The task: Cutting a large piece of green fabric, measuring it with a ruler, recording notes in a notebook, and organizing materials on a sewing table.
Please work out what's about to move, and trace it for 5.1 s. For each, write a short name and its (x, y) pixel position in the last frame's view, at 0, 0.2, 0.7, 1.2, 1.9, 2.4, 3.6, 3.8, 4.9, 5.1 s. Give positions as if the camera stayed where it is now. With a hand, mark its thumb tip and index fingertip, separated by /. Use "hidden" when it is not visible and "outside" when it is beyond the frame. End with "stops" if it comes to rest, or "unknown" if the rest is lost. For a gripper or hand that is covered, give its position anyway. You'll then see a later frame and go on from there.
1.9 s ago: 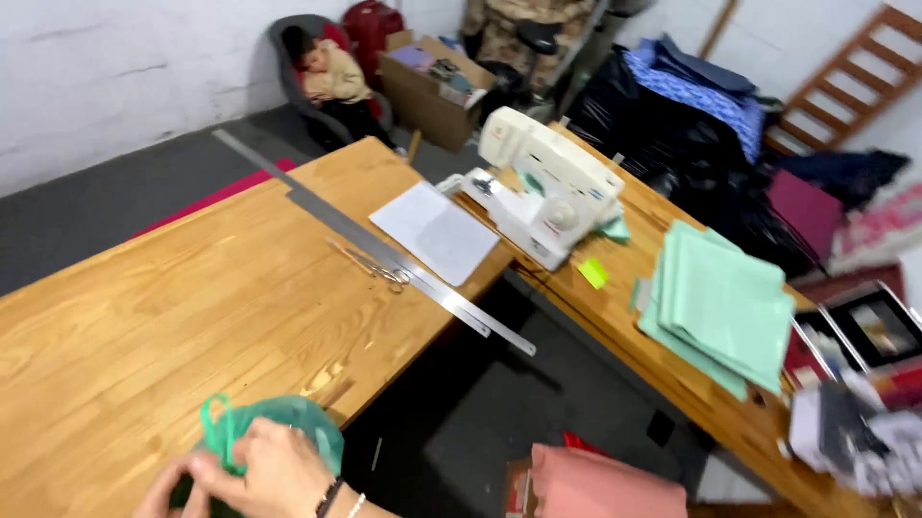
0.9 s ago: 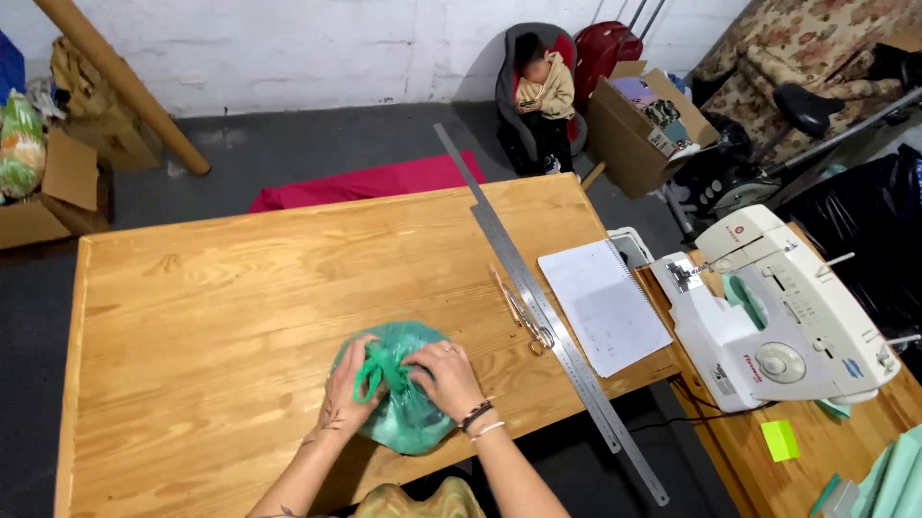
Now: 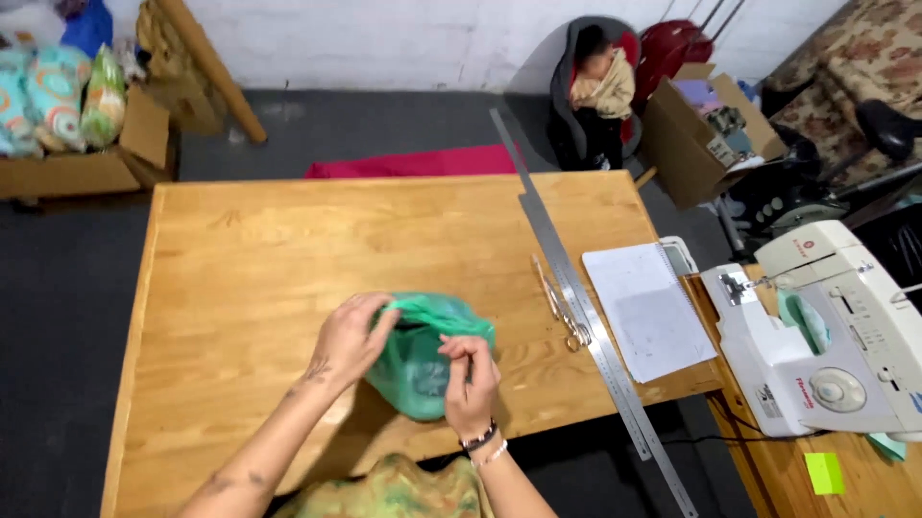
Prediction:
green plastic bag: (425, 354) (424, 348) (419, 364) (414, 373) (412, 318) (403, 333) (403, 335) (407, 334) (384, 336) (336, 331)
bundle of navy and grey zippers: hidden hidden hidden hidden hidden hidden (485, 301) (507, 312) (437, 305) (437, 305)
translucent bluish plastic bag: hidden hidden hidden hidden hidden (393, 299) (393, 299) (393, 299) (406, 292) (439, 306)
left hand: (394, 314)/(395, 307) (376, 282)/(385, 300) (322, 340)/(307, 351) (375, 401)/(378, 403) (391, 277)/(366, 283) (356, 275)/(349, 302) (379, 363)/(395, 324) (434, 364)/(426, 343) (388, 354)/(387, 341) (336, 345)/(333, 321)
right hand: (464, 349)/(452, 355) (446, 332)/(428, 331) (450, 429)/(473, 370) (417, 441)/(455, 359) (446, 305)/(462, 306) (454, 341)/(452, 317) (539, 320)/(528, 300) (565, 324)/(534, 304) (418, 308)/(413, 274) (464, 300)/(464, 276)

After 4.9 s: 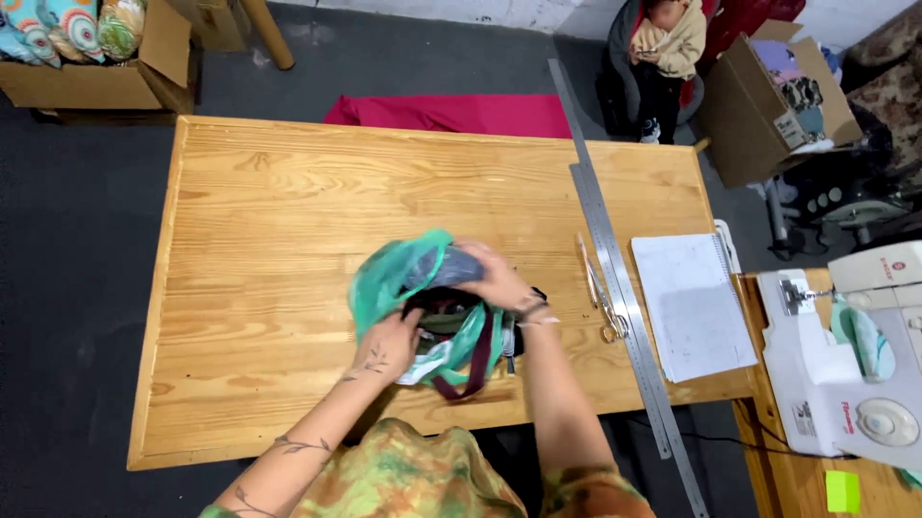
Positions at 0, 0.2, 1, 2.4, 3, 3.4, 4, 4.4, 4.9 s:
green plastic bag: (418, 309) (369, 299) (310, 278) (302, 276) hidden hidden hidden hidden (306, 280)
bundle of navy and grey zippers: (516, 334) (516, 334) (516, 334) (529, 309) (725, 469) (689, 486) (605, 340) stops
translucent bluish plastic bag: (447, 268) (481, 288) (485, 321) (461, 326) (475, 325) (553, 354) outside outside (766, 492)
left hand: (420, 327)/(419, 313) (368, 314)/(365, 287) (377, 366)/(378, 356) (319, 261)/(344, 241) (509, 359)/(494, 304) (579, 378)/(570, 339) outside/(852, 508) outside (832, 495)/(815, 487)
right hand: (455, 283)/(453, 246) (507, 281)/(508, 254) (507, 299)/(478, 295) (496, 326)/(520, 311) (679, 468)/(694, 453) (697, 487)/(699, 471) outside outside (786, 449)/(764, 442)

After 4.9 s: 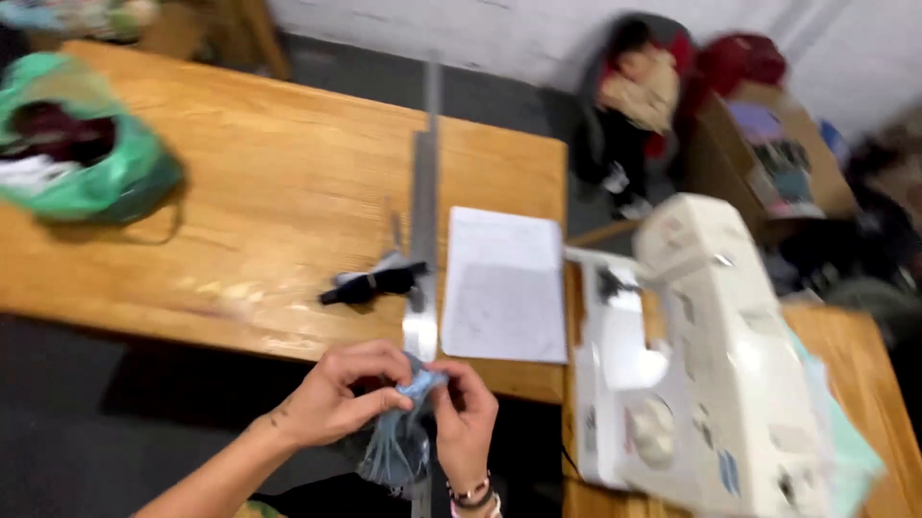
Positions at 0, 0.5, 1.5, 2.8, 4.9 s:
translucent bluish plastic bag: (401, 424) (356, 305) (131, 184) (135, 212) hidden
left hand: (414, 404)/(408, 397) (351, 324)/(359, 312) (166, 203)/(171, 200) (74, 200)/(113, 222) unknown
right hand: (438, 374)/(430, 370) (387, 271)/(388, 268) (183, 213)/(180, 188) (190, 274)/(230, 229) outside

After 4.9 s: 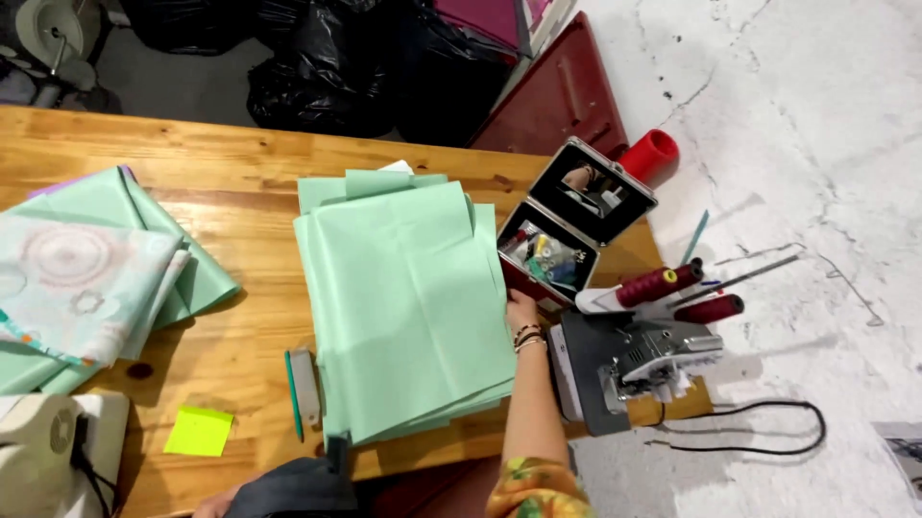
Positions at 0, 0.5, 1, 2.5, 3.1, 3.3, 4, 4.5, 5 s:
roll of dark zipper tape: hidden hidden (312, 486) outside outside stops
grey fleece fabric piece: hidden hidden (558, 214) outside outside outside outside outside outside
stack of folded mint green fabric: (408, 305) (401, 308) (363, 302) stops
right hand: (504, 301)/(506, 286) (480, 271)/(490, 261) (560, 247)/(580, 223) outside outside outside outside outside outside

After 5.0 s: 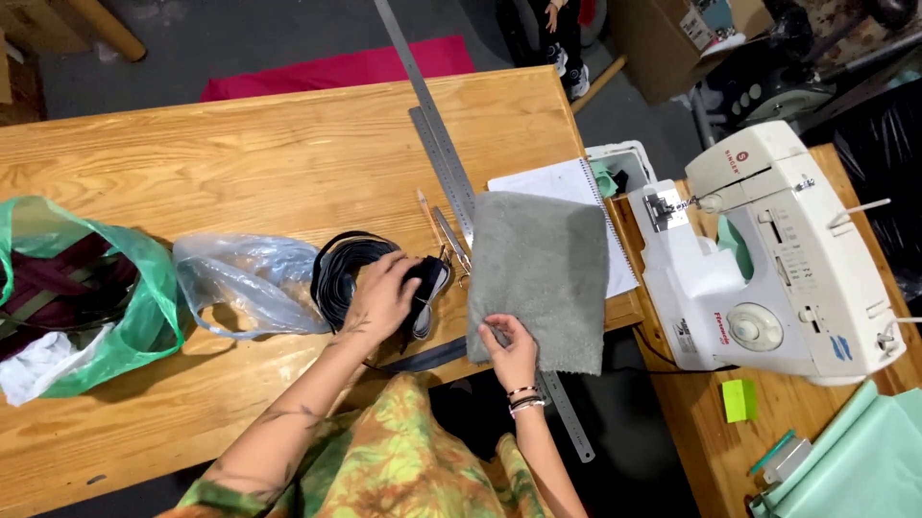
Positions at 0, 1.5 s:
bundle of navy and grey zippers: (425, 292) (424, 274)
roll of dark zipper tape: (353, 279) (402, 365)
left hand: (419, 281)/(422, 258) (399, 392)/(403, 365)
right hand: (481, 326)/(488, 321) (459, 320)/(439, 310)

